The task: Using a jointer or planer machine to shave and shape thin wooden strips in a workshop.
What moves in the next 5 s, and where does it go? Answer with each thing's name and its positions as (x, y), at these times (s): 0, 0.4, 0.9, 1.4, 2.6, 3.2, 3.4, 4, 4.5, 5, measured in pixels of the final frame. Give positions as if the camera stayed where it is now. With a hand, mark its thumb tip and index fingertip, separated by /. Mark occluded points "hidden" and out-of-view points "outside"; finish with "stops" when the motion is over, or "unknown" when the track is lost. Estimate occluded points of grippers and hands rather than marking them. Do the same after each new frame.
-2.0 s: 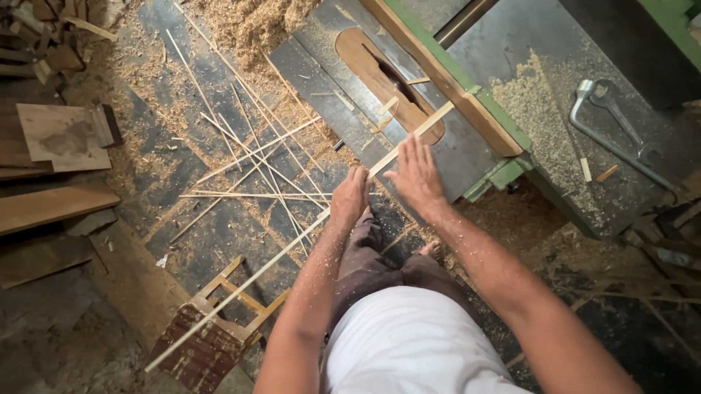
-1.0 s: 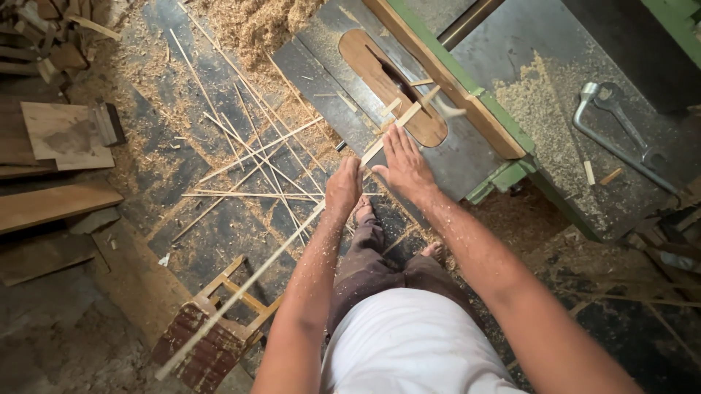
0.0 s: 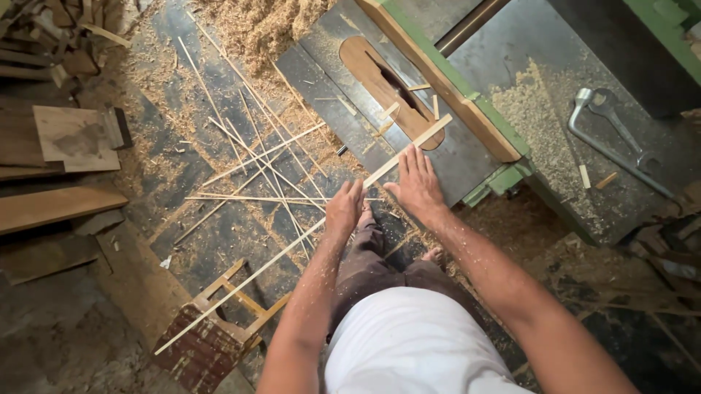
long thin wooden strip: (303, 235) (307, 226) (306, 221) (301, 247) (306, 239) (305, 237) (306, 232) (310, 230) stops
short wooden strip: hidden hidden hidden hidden (416, 163) (413, 140) (414, 138) (414, 134) stops
left hand: (365, 191)/(360, 179) (365, 179)/(360, 168) (365, 174)/(359, 163) (373, 193)/(369, 181) (374, 183)/(371, 171) (378, 177)/(373, 169) (378, 176)/(372, 168) (370, 177)/(366, 173) stops
right hand: (384, 186)/(404, 149) (382, 176)/(402, 136) (381, 170)/(402, 130) (389, 192)/(400, 159) (402, 192)/(407, 184) (399, 178)/(387, 155) (399, 177)/(388, 153) (398, 178)/(390, 149) (397, 177)/(389, 147) (396, 175)/(388, 144)

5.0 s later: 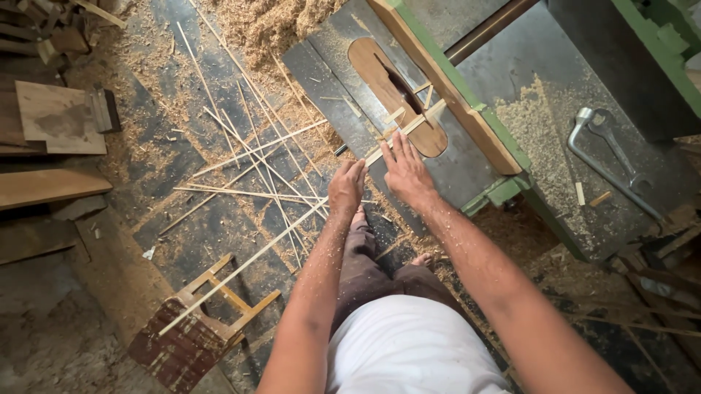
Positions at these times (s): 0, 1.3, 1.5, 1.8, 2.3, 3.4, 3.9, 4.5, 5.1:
long thin wooden strip: (302, 219) (297, 244) (287, 252) (300, 243) (294, 236) (294, 237) (296, 233) (287, 230) (283, 232)
open-ended steel wrench: (618, 151) (618, 151) (618, 151) (618, 151) (618, 151) (615, 190) (647, 234) (450, 203) (408, 181)
left hand: (366, 168)/(362, 163) (390, 179)/(386, 169) (387, 180)/(384, 167) (388, 178)/(387, 164) (381, 168)/(382, 156) (380, 169)/(379, 157) (378, 165)/(378, 150) (380, 161)/(379, 145) (375, 157)/(379, 144)
right hand: (392, 172)/(386, 141) (439, 165)/(435, 139) (458, 165)/(453, 151) (536, 198)/(531, 191) (592, 179)/(605, 167) (605, 189)/(624, 172) (633, 185)/(627, 177) (459, 154)/(457, 149) (443, 127)/(440, 122)

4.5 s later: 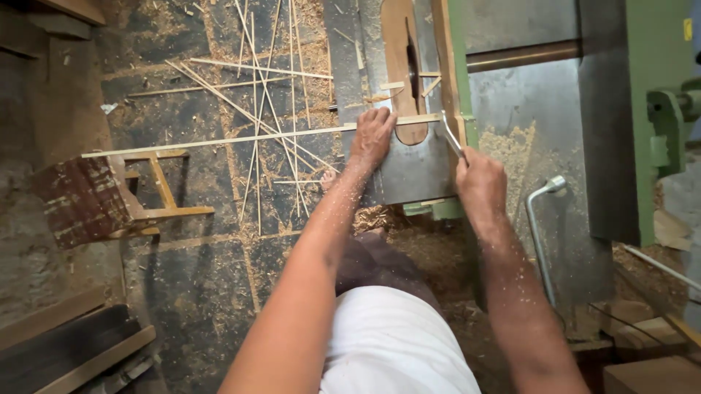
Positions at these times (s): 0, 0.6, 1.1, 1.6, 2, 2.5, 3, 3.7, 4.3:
long thin wooden strip: (263, 137) (257, 137) (253, 135) (253, 139) (239, 139) (262, 170) (271, 165) (275, 165) (279, 153)
open-ended steel wrench: (460, 150) (452, 122) (450, 112) (449, 107) (454, 131) (465, 190) (457, 173) (460, 172) (478, 163)
left hand: (386, 128)/(394, 113) (384, 123)/(395, 112) (381, 124)/(394, 111) (376, 123)/(392, 113) (382, 128)/(392, 118) (398, 155)/(412, 147) (417, 157)/(424, 151) (407, 158)/(407, 151) (412, 138)/(409, 133)
right hand: (462, 159)/(462, 153) (464, 126)/(463, 121) (463, 113)/(460, 109) (464, 103)/(462, 99) (468, 127)/(465, 125) (486, 196)/(481, 190) (473, 176)/(469, 171) (476, 176)/(474, 173) (496, 166)/(493, 160)

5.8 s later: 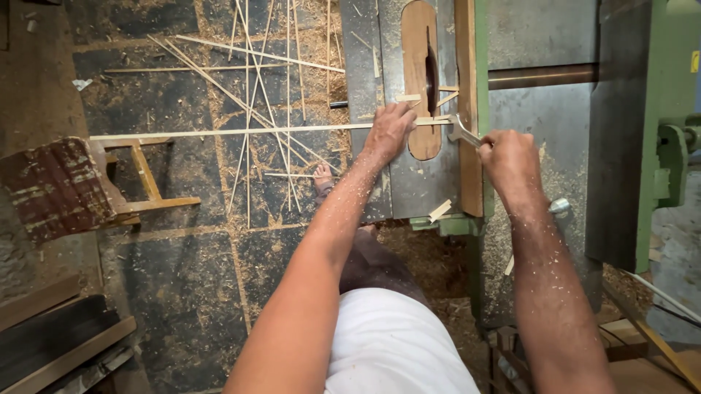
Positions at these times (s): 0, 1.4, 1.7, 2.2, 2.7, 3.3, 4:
long thin wooden strip: (268, 130) (253, 136) (259, 130) (250, 130) (260, 137) (271, 129) (275, 131)
open-ended steel wrench: (482, 143) (479, 104) (486, 152) (472, 132) (472, 214) (445, 195) (489, 240)
left hand: (415, 125)/(413, 118) (401, 148)/(402, 143) (405, 148)/(405, 143) (402, 151)/(403, 145) (402, 160)/(404, 153) (401, 168)/(407, 143) (392, 175)/(384, 164)
right hand: (485, 146)/(482, 142) (483, 99)/(481, 100) (489, 152)/(487, 151) (479, 136)/(476, 136) (481, 228)/(481, 218) (447, 203)/(447, 194) (491, 267)/(492, 254)

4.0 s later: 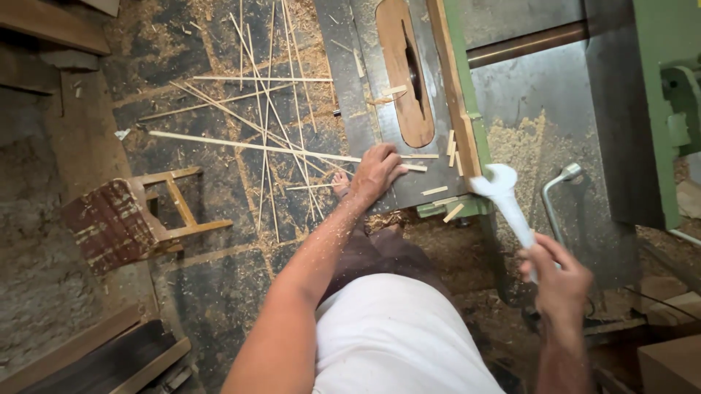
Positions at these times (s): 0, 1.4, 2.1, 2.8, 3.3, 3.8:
long thin wooden strip: (288, 151) (331, 194) (331, 145) (320, 143) (315, 135) (317, 137)
open-ended steel wrench: (517, 221) (560, 200) stops
short wooden strip: (419, 156) (426, 167) (433, 127) (427, 119) (435, 102) (436, 102)
left hand: (407, 171)/(398, 162) (400, 188)/(402, 176) (407, 141)/(406, 133) (398, 130)/(400, 124) (407, 113)/(407, 107) (408, 111)/(407, 105)
right hand: (528, 249)/(528, 235) (419, 171)/(420, 172) (432, 237)/(427, 232) (434, 245)/(429, 239) stops

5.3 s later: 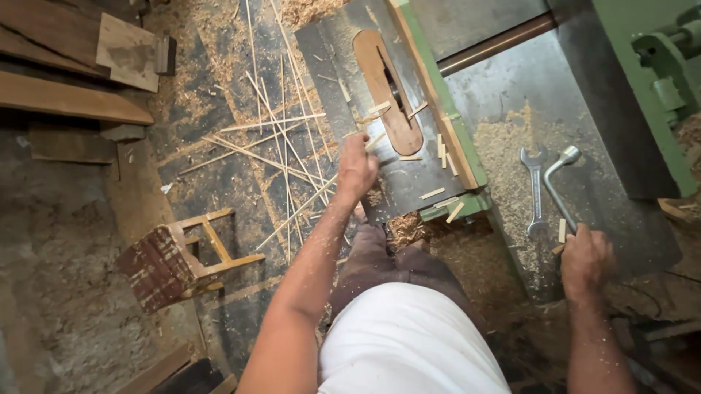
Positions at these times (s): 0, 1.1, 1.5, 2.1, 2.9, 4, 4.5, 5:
long thin wooden strip: (322, 190) (338, 225) (283, 277) (291, 290) (284, 261) (75, 323) (124, 252) (200, 246)
open-ended steel wrench: (536, 194) (527, 198) (536, 213) (443, 130) (522, 199) hidden hidden hidden
left hand: (367, 156)/(365, 137) (348, 222)/(354, 199) (349, 215)/(347, 207) (334, 221)/(334, 215) (374, 219)/(376, 208) (79, 317)/(79, 305) (151, 255)/(159, 248) (213, 248)/(220, 245)
right hand: (567, 237)/(579, 231) (513, 237)/(531, 219) (528, 241)/(539, 227) (457, 138)/(459, 141) (532, 220)/(536, 213) (277, 331)/(276, 318) (300, 246)/(305, 248) (266, 217)/(275, 222)

